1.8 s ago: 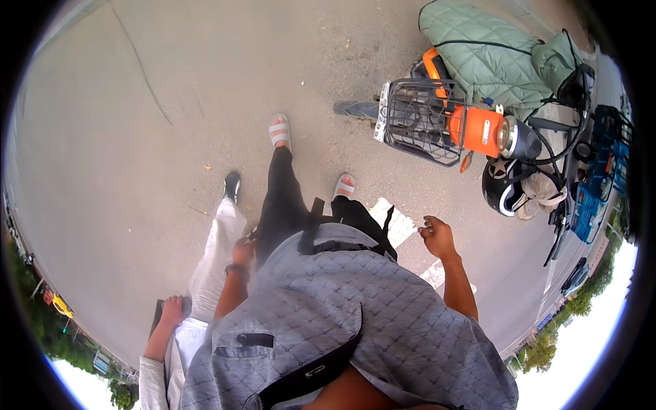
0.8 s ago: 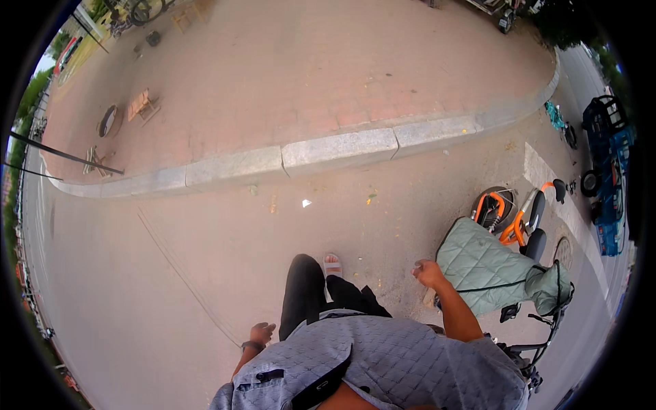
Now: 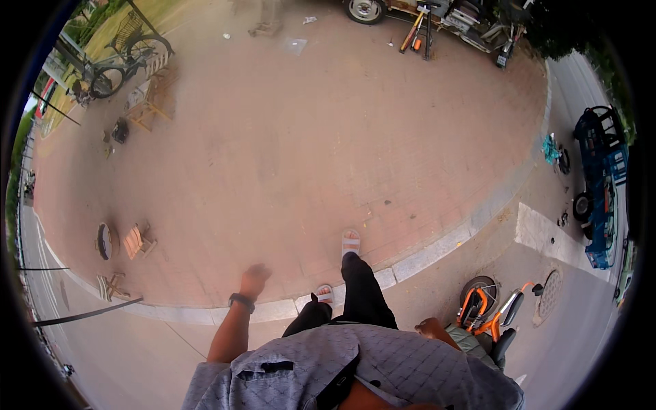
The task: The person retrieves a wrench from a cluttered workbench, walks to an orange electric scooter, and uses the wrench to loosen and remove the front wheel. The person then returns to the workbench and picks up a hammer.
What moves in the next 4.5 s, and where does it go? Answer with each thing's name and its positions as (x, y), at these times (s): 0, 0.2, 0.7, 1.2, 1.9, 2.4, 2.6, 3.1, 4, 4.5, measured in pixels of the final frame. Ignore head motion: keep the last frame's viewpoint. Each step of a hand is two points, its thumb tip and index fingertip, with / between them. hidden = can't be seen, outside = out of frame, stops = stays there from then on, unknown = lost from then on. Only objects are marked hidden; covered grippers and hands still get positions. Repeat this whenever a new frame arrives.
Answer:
left hand: (267, 274)/(265, 270) (268, 253)/(261, 254) (277, 161)/(275, 165) (288, 33)/(285, 39) (306, 11)/(302, 17) outside outside stops
right hand: (413, 326)/(415, 328) (404, 299)/(406, 299) (417, 74)/(420, 76) (401, 95)/(403, 102) outside outside outside outside outside outside

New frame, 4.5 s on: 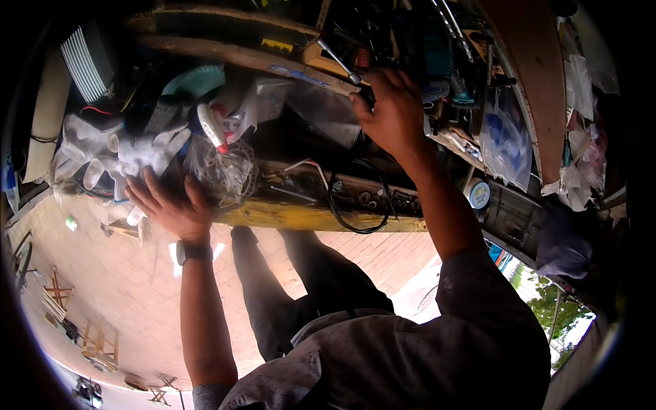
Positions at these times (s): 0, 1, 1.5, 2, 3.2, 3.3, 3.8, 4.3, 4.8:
right hand: (359, 98)/(369, 80) (354, 18)/(373, 7) (365, 5)/outside (377, 38)/(372, 20) (381, 43)/(375, 33) (385, 35)/(384, 25) (380, 22)/(378, 8) (375, 13)/(382, 10) (370, 3)/(369, 1)

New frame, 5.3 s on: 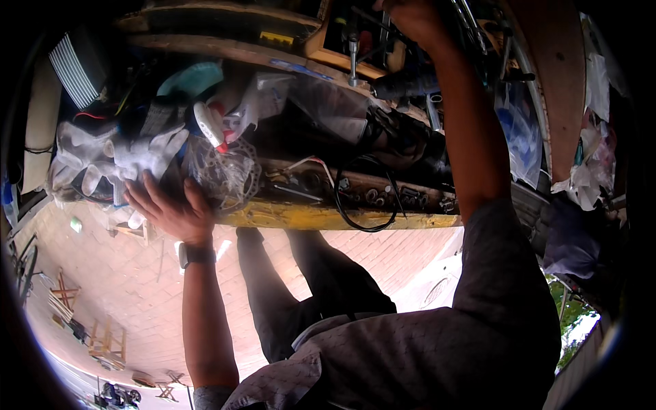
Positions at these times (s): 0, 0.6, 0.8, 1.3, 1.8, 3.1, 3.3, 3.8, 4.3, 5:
double open-end wrench: hidden (414, 64) (410, 69) (401, 82) (390, 98) (389, 92) hidden hidden hidden hidden
silver socket wrench: (354, 61) (354, 61) (348, 51) (346, 47) stops
right hand: (394, 3)/outside outside (348, 68)/(369, 40) (361, 61)/(352, 41) (402, 31)/(393, 16) (381, 59)/(367, 47) (405, 32)/(401, 26) (384, 37)/(383, 14) (384, 15)/(387, 17) (385, 7)/(390, 8)

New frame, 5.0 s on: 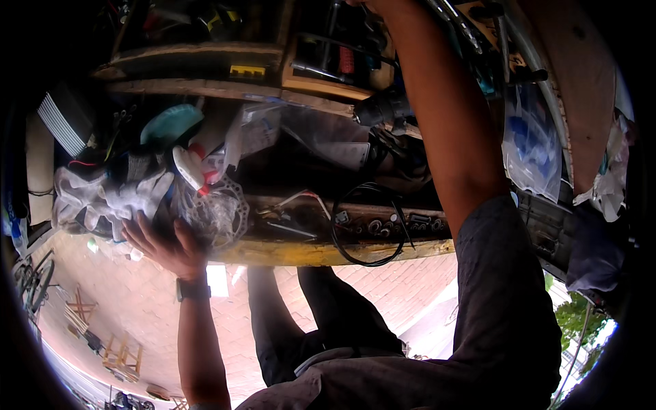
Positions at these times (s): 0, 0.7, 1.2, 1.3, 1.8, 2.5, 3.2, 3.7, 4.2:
offset ring wrench: hidden hidden hidden hidden hidden (335, 20) (337, 82) (267, 322) (318, 399)
double open-end wrench: hidden hidden hidden hidden hidden hidden (392, 94) (275, 350) (263, 366)
right hand: (361, 16)/(369, 16) outside outside outside outside outside (396, 12)/(375, 17) (232, 346)/(236, 343) (267, 367)/(265, 361)

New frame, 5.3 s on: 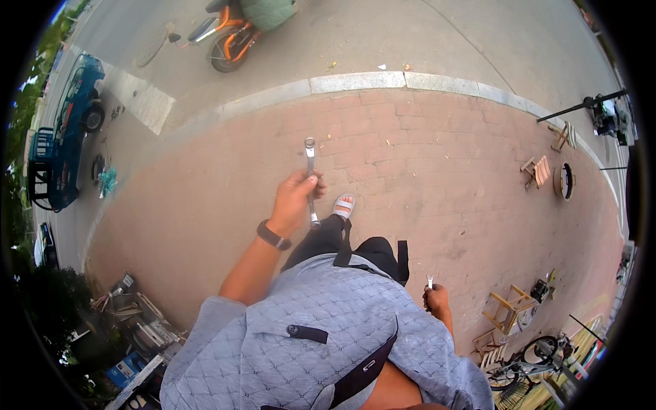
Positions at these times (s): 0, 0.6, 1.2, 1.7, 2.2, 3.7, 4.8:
offset ring wrench: (312, 183) (331, 62) (342, 4) outside outside outside (313, 10)
double open-end wrench: (430, 289) (477, 155) hidden hidden outside outside outside
left hand: (311, 178)/(318, 175) (340, 28)/(346, 33) outside outside outside outside outside/(313, 0)
right hand: (425, 287)/(424, 290) (471, 151)/(471, 154) (464, 73)/(466, 78) (439, 22)/(440, 26) outside outside outside

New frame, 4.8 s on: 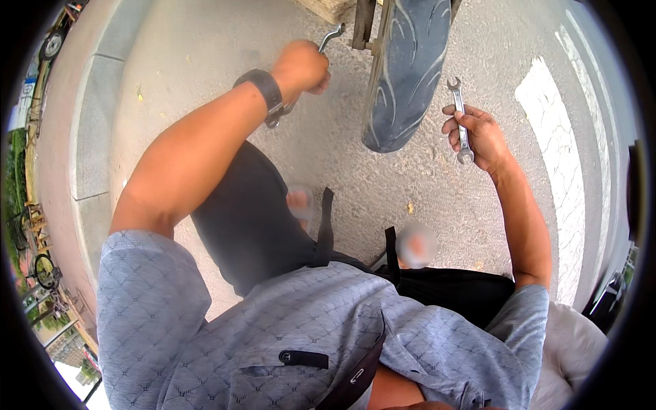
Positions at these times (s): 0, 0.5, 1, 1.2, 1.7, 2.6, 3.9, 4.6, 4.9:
offset ring wrench: (304, 72) (319, 87) (320, 91) (319, 92) (313, 93) (322, 95) (315, 91) hidden hidden
double open-end wrench: (460, 121) (461, 126) (459, 119) (456, 114) (449, 104) (461, 85) (437, 71) (448, 100) (450, 66)
left hand: (327, 59)/(329, 67) (337, 74)/(336, 82) (334, 83)/(327, 82) (334, 89)/(330, 88) (327, 100)/(322, 99) (339, 90)/(334, 87) (336, 54)/(334, 80) (338, 58)/(338, 81) (340, 68)/(332, 80)
right hand: (457, 113)/(445, 112) (456, 117)/(445, 118) (455, 111)/(444, 110) (453, 110)/(444, 106) (449, 101)/(439, 97) (454, 77)/(448, 85) (439, 75)/(436, 65) (450, 128)/(448, 136) (441, 67)/(439, 67)

